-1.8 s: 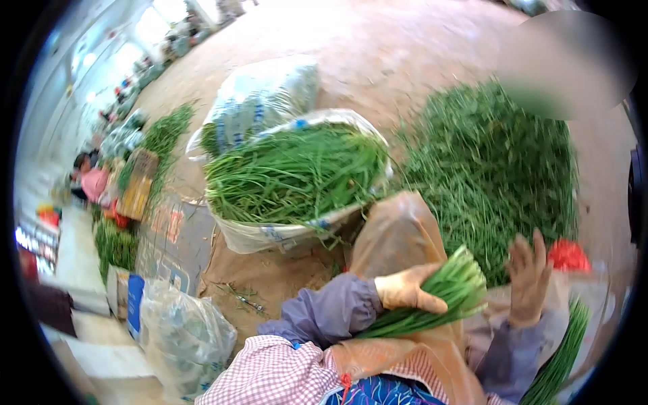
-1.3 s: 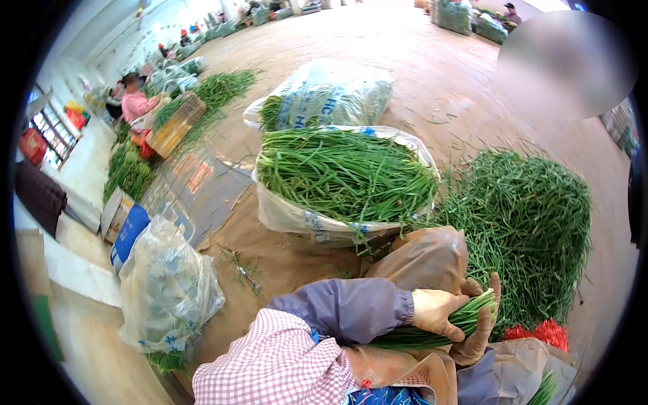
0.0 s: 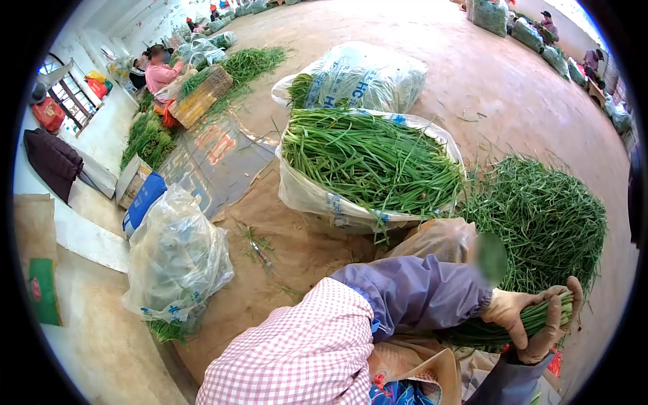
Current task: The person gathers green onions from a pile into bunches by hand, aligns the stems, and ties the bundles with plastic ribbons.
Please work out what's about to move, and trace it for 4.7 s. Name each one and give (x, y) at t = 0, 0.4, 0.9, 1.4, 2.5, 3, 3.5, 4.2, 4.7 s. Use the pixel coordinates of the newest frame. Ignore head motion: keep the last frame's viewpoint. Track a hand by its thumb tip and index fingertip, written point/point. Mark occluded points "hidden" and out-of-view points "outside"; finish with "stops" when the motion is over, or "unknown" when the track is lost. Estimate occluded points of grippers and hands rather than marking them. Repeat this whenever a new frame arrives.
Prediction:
bunch of green onions: (501, 324) (503, 319) (504, 287) (509, 372) outside stops
left hand: (526, 344)/(560, 303) (512, 338)/(522, 320) (544, 299)/(544, 288) (583, 319)/(588, 309) (519, 347)/(519, 341) (527, 381)/(529, 376) unknown
right hand: (556, 298)/(571, 277) (567, 277)/(558, 282) (500, 319)/(551, 303) outside/(534, 387) unknown

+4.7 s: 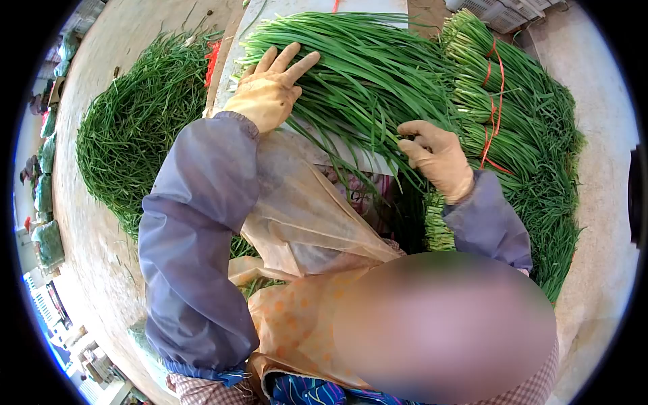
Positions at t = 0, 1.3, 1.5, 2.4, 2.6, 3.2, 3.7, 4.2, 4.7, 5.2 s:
bunch of green onions: hidden hidden hidden hidden hidden hidden (206, 400) (213, 402) (215, 401) (188, 393)
single green onion leaf: hidden (267, 154) (203, 159) hidden hidden hidden hidden hidden hidden hidden
left hand: (295, 87)/(317, 56) (263, 124)/(292, 131) (205, 151)/(232, 154) (170, 344)/(158, 329) (179, 376)/(172, 367) (220, 404)/(215, 404) outside outside outside outside
right hand: (403, 144)/(401, 135) (293, 95)/(292, 47) (280, 107)/(268, 61) (176, 150)/(152, 118) (141, 312)/(127, 303) (187, 350)/(190, 347) (201, 397)/(197, 397) (215, 396)/(204, 395) (217, 397)/(210, 397) (194, 390)/(185, 390)

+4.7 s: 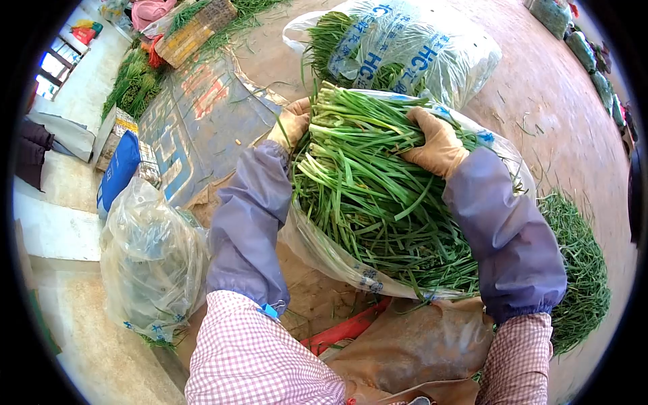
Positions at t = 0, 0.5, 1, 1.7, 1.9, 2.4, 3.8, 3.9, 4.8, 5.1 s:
bunch of green onions: (395, 132) (465, 112) (467, 153) (497, 203) (511, 208) (580, 292) outside outside outside outside
left hand: (321, 107)/(330, 99) (304, 125)/(279, 88) (485, 189)/(477, 119) (504, 215)/(503, 174) (508, 235)/(512, 177) (485, 223)/(495, 178) unknown
right hand: (398, 151)/(405, 123) (462, 148)/(472, 115) (455, 195)/(477, 145) (478, 224)/(516, 140) (514, 200)/(526, 179) unknown

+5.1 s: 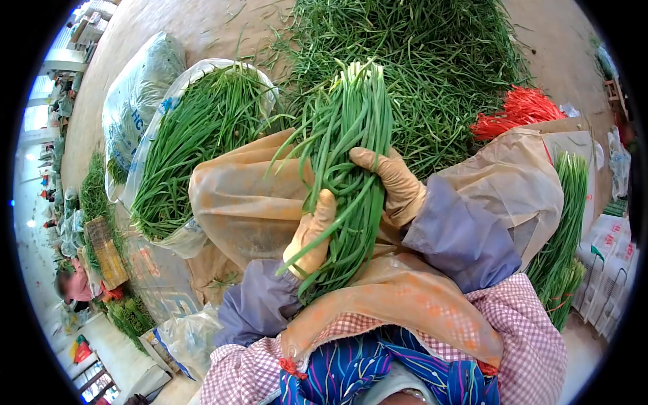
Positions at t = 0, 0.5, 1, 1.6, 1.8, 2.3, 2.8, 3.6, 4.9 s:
bunch of green onions: (346, 172) (328, 173) (311, 110) (283, 101) (293, 93) (313, 80) (312, 68) (293, 73) (229, 198)
clump of green leaf trimmings: hidden hidden (406, 97) (388, 113) (401, 105) (424, 57) outside hidden hidden
left hand: (326, 190)/(346, 186) (347, 167)/(341, 168) (341, 158)/(340, 159) (318, 144)/(310, 132) (327, 136)/(323, 131) (348, 122)/(339, 117) (346, 103)/(343, 104) (329, 108)/(321, 104) (233, 262)/(237, 218)
right hand: (360, 149)/(346, 139) (332, 139)/(319, 143) (324, 89)/(304, 95) (372, 150)/(375, 148) (391, 125)/(395, 123) (404, 55)/(407, 52) outside (350, 69)/(349, 67) (250, 213)/(196, 166)

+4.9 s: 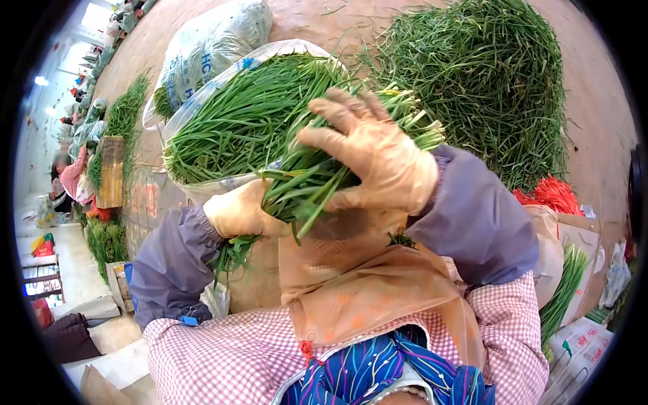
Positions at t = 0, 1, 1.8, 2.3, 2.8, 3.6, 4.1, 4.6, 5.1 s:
bunch of green onions: (319, 172) (339, 182) (349, 182) (349, 175) (350, 181) (350, 181) (341, 184) (347, 182) (353, 183)
left hand: (293, 231)/(308, 193) (283, 241)/(295, 214) (293, 247)/(302, 231) (294, 245)/(306, 223) (295, 247)/(304, 225) (291, 248)/(302, 226) (284, 251)/(294, 230) (292, 253)/(297, 240) (293, 252)/(295, 245)
right hand: (333, 193)/(308, 130) (497, 138)/(511, 119) (418, 158)/(421, 139) (399, 144)/(394, 134) (439, 142)/(442, 125) (406, 145)/(406, 122) (495, 129)/(497, 125) (485, 159)/(477, 154) (430, 181)/(430, 182)

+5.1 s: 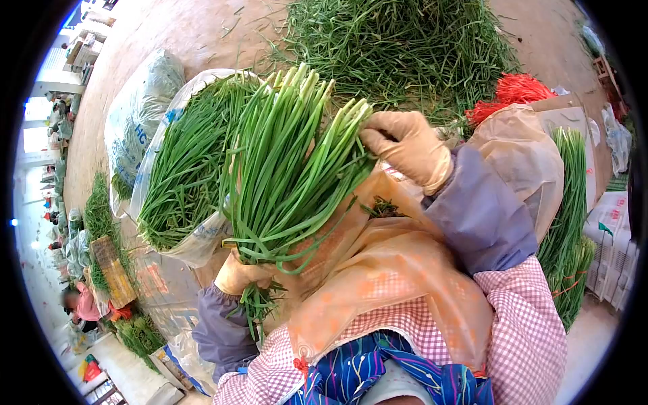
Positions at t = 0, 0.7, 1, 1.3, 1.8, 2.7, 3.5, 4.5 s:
bunch of green onions: (289, 177) (289, 174) (289, 165) (285, 172) (285, 171) (277, 188) (286, 198) (301, 193)
left hand: (274, 267)/(274, 260) (280, 272)/(286, 252) (283, 266)/(289, 249) (281, 271)/(287, 255) (280, 271)/(288, 246) (291, 268)/(295, 245) (284, 275)/(293, 243) (286, 282)/(292, 252)
right hand: (357, 135)/(362, 136) (404, 99)/(405, 103) (374, 128)/(376, 129) (375, 108)/(376, 111) (344, 142)/(343, 141) (317, 245)/(275, 198) (485, 33)/(477, 37) (478, 54)/(473, 56)

